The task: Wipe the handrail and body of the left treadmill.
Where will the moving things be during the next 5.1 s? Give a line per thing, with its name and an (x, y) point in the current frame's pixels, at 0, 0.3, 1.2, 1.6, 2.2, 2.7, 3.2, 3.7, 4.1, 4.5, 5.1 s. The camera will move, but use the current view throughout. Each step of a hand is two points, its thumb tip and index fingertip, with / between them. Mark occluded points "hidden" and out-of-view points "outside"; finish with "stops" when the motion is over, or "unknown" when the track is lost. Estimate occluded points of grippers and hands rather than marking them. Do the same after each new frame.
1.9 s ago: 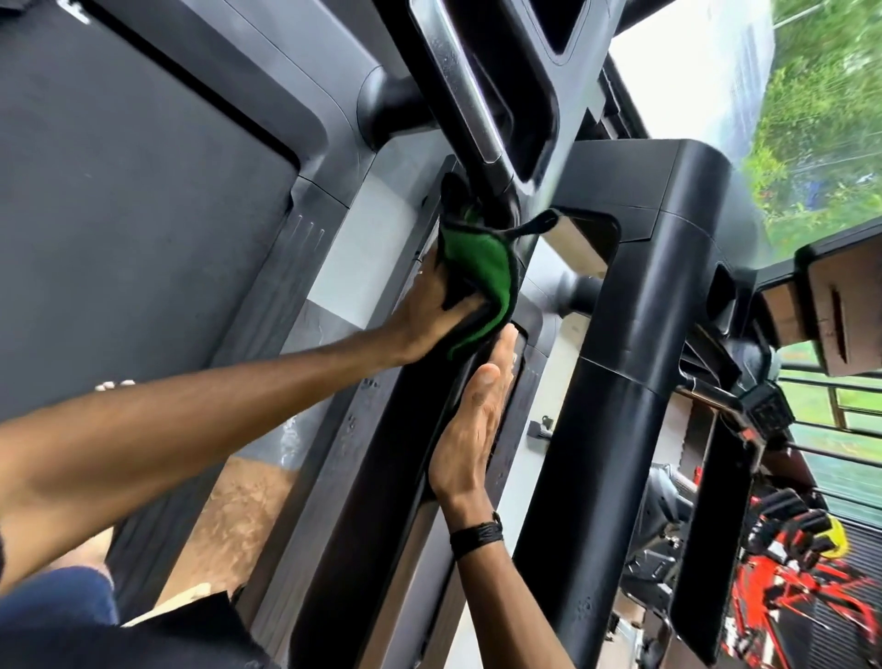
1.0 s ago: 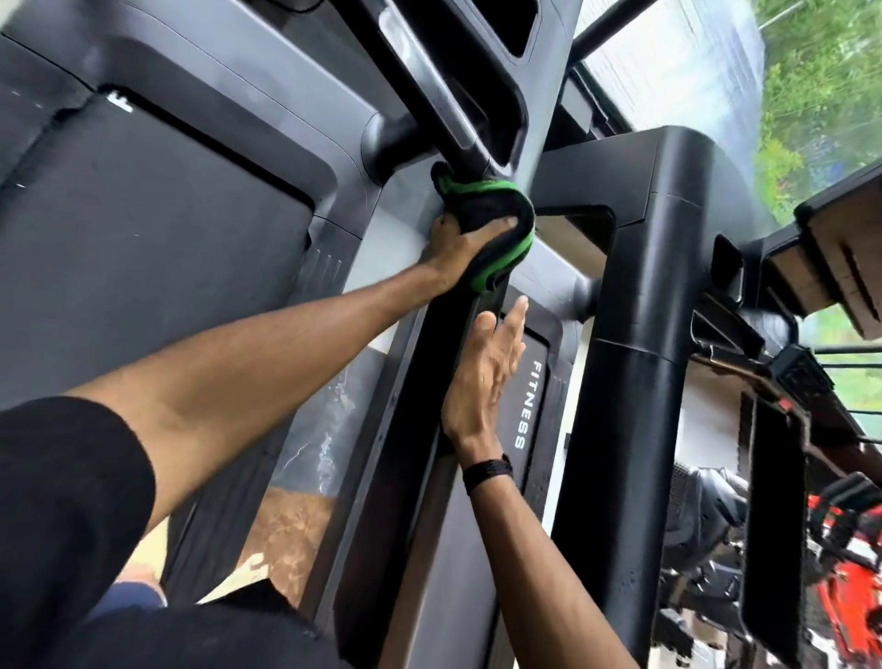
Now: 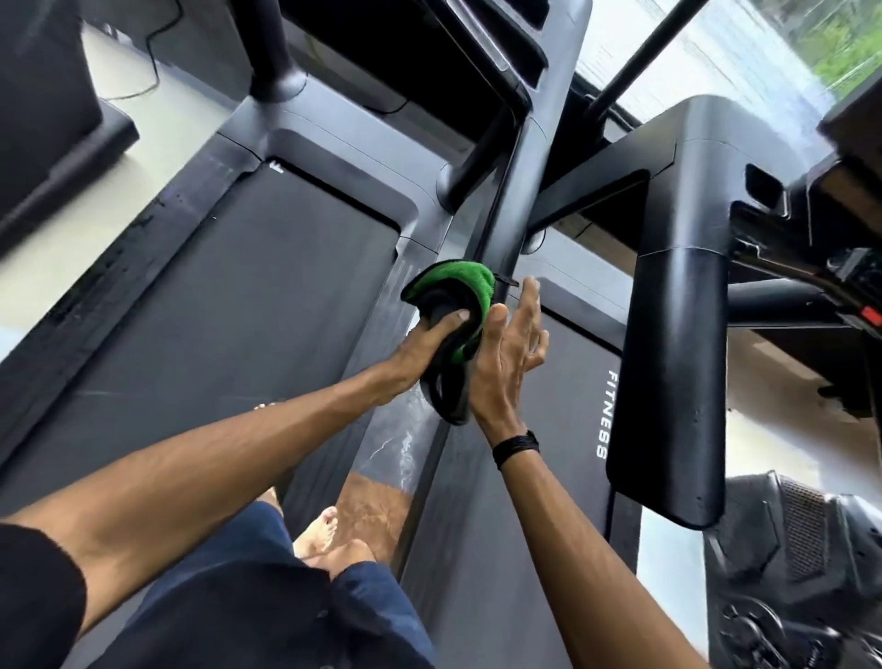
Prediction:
green and dark grey cloth: (451, 310) (440, 353) (115, 334) outside outside outside outside outside outside outside outside
left hand: (472, 311)/(464, 313) (467, 372)/(443, 360) (47, 289)/(124, 286) outside outside outside outside outside outside outside outside
right hand: (507, 312)/(533, 283) (501, 331)/(535, 303) (161, 285)/(130, 186) outside (4, 37)/(27, 10) outside outside outside outside outside outside

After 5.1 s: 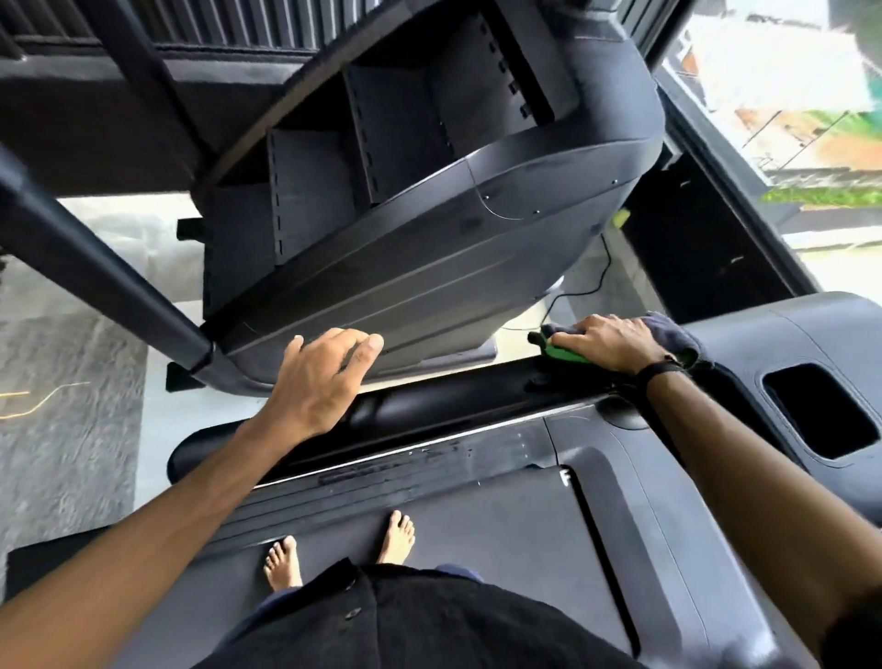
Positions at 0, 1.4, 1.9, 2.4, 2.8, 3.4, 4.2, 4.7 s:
green and dark grey cloth: (627, 341) (801, 343) (745, 333) (651, 376) (643, 417) (702, 568) outside outside
left hand: (373, 336)/(378, 347) (665, 318)/(640, 334) (708, 320)/(679, 329) (618, 324)/(583, 340) (620, 358)/(596, 370) (701, 520)/(720, 553) outside outside
right hand: (547, 339)/(573, 347) (742, 332)/(734, 310) (679, 317)/(663, 315) (590, 341)/(610, 382) (631, 388)/(636, 430) (715, 527)/(719, 583) outside outside

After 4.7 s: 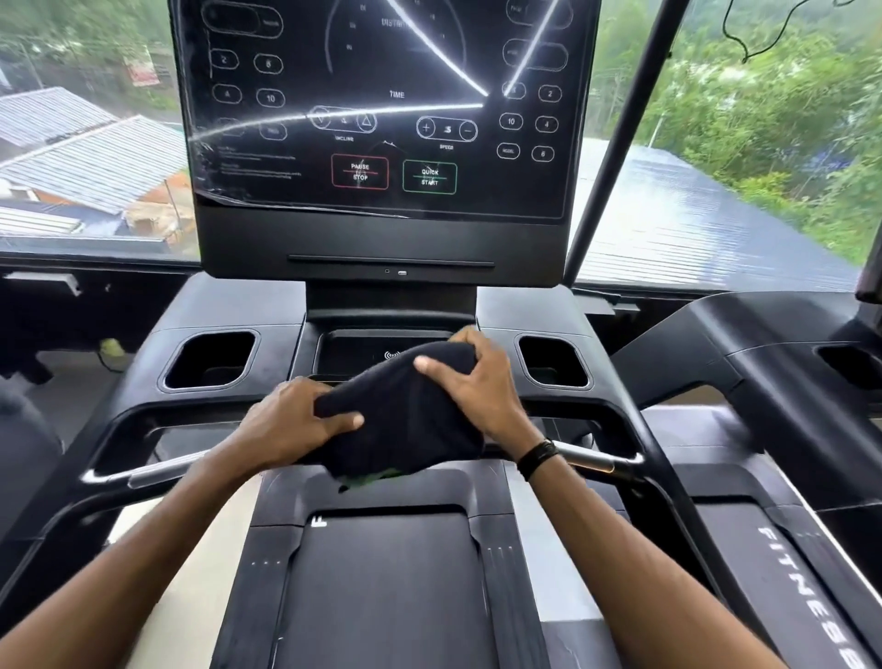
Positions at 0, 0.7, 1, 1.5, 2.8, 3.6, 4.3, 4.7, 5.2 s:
green and dark grey cloth: (400, 418) (387, 351) (420, 321) (606, 297) (515, 289) (715, 458) outside outside hidden
left hand: (363, 416)/(346, 420) (335, 333)/(329, 336) (379, 294)/(360, 305) (568, 254)/(531, 258) (465, 223)/(457, 204) (633, 350)/(665, 318) outside outside unknown
right hand: (419, 361)/(449, 362) (429, 298)/(452, 303) (470, 270)/(498, 279) (678, 248)/(716, 265) (617, 275)/(653, 271) outside outside unknown

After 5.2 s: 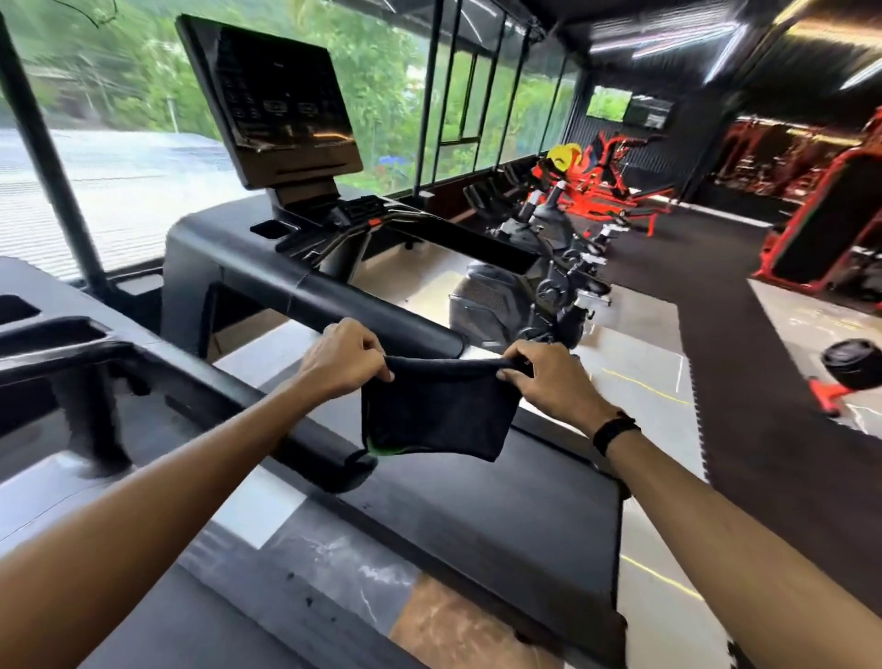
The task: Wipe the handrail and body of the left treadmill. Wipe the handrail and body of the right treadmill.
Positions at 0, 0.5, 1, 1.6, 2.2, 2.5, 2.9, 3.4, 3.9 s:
green and dark grey cloth: (437, 407) (512, 361) (470, 305) (422, 271) (394, 288) (399, 305) (399, 297) (446, 335) (438, 347)
left hand: (392, 376)/(390, 372) (474, 338)/(467, 332) (439, 298)/(438, 291) (391, 277)/(390, 271) (377, 320)/(376, 313) (382, 342)/(379, 335) (387, 344)/(383, 337) (440, 379)/(430, 364) (463, 379)/(448, 394)
right hand: (504, 372)/(507, 365) (556, 332)/(559, 328) (504, 278)/(506, 275) (442, 249)/(444, 247) (396, 262)/(393, 257) (387, 276)/(385, 271) (408, 273)/(401, 270) (477, 321)/(463, 327) (446, 359)/(436, 371)

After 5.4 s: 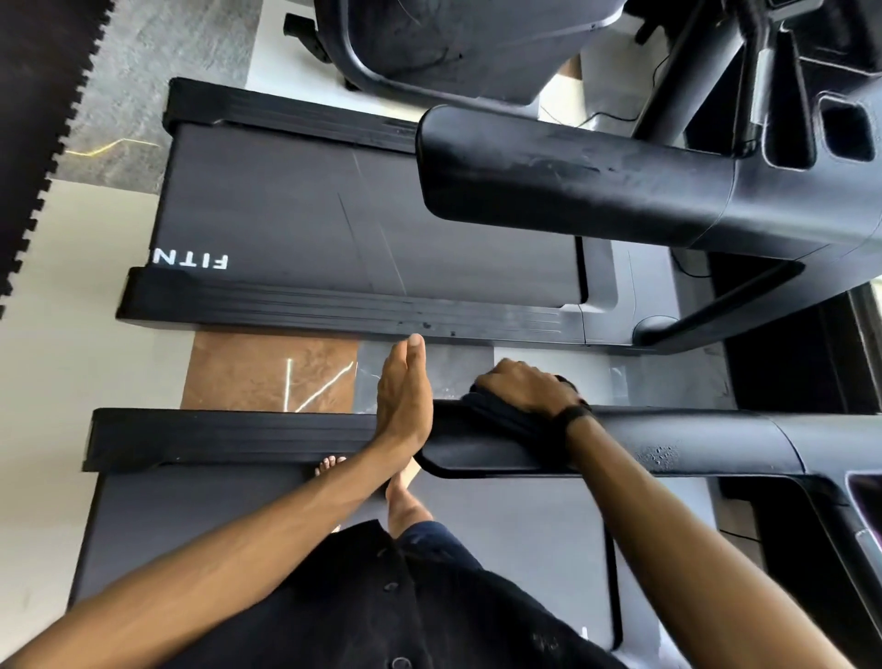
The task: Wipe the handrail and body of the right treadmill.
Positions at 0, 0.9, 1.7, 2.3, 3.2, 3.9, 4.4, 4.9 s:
green and dark grey cloth: (517, 411) (516, 436) (564, 413) (585, 413) (572, 418) (607, 436) (604, 410) (623, 409)
left hand: (414, 335)/(433, 339) (430, 337)/(449, 345) (491, 385)/(450, 415) (492, 375)/(477, 387) (534, 373)/(493, 336) (541, 390)/(502, 354) (542, 397)/(504, 364) (571, 378)/(526, 352)
right hand: (470, 382)/(476, 388) (501, 432)/(481, 403) (530, 384)/(538, 393) (543, 386)/(554, 394) (529, 396)/(527, 390) (573, 423)/(555, 403) (556, 388)/(555, 390) (572, 385)/(578, 390)

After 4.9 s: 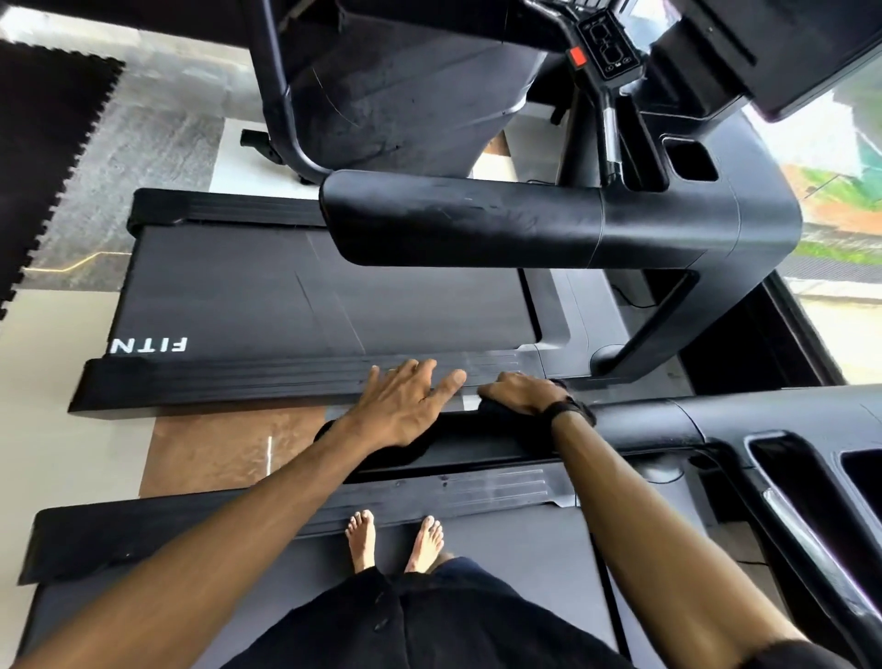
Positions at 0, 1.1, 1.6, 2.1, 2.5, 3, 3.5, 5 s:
green and dark grey cloth: (535, 408) (558, 411) (561, 424) (549, 416) (599, 405) (587, 415) (538, 422) (640, 409)
left hand: (458, 374)/(433, 365) (476, 384)/(445, 382) (477, 387)/(443, 381) (479, 393)/(446, 382) (479, 394)/(447, 386) (480, 398)/(450, 393) (483, 412)/(452, 404) (575, 380)/(530, 398)
right hand: (483, 392)/(496, 399) (525, 393)/(528, 398) (549, 426)/(528, 401) (509, 411)/(500, 405) (558, 387)/(572, 401) (570, 392)/(564, 399) (516, 426)/(503, 407) (616, 386)/(609, 395)

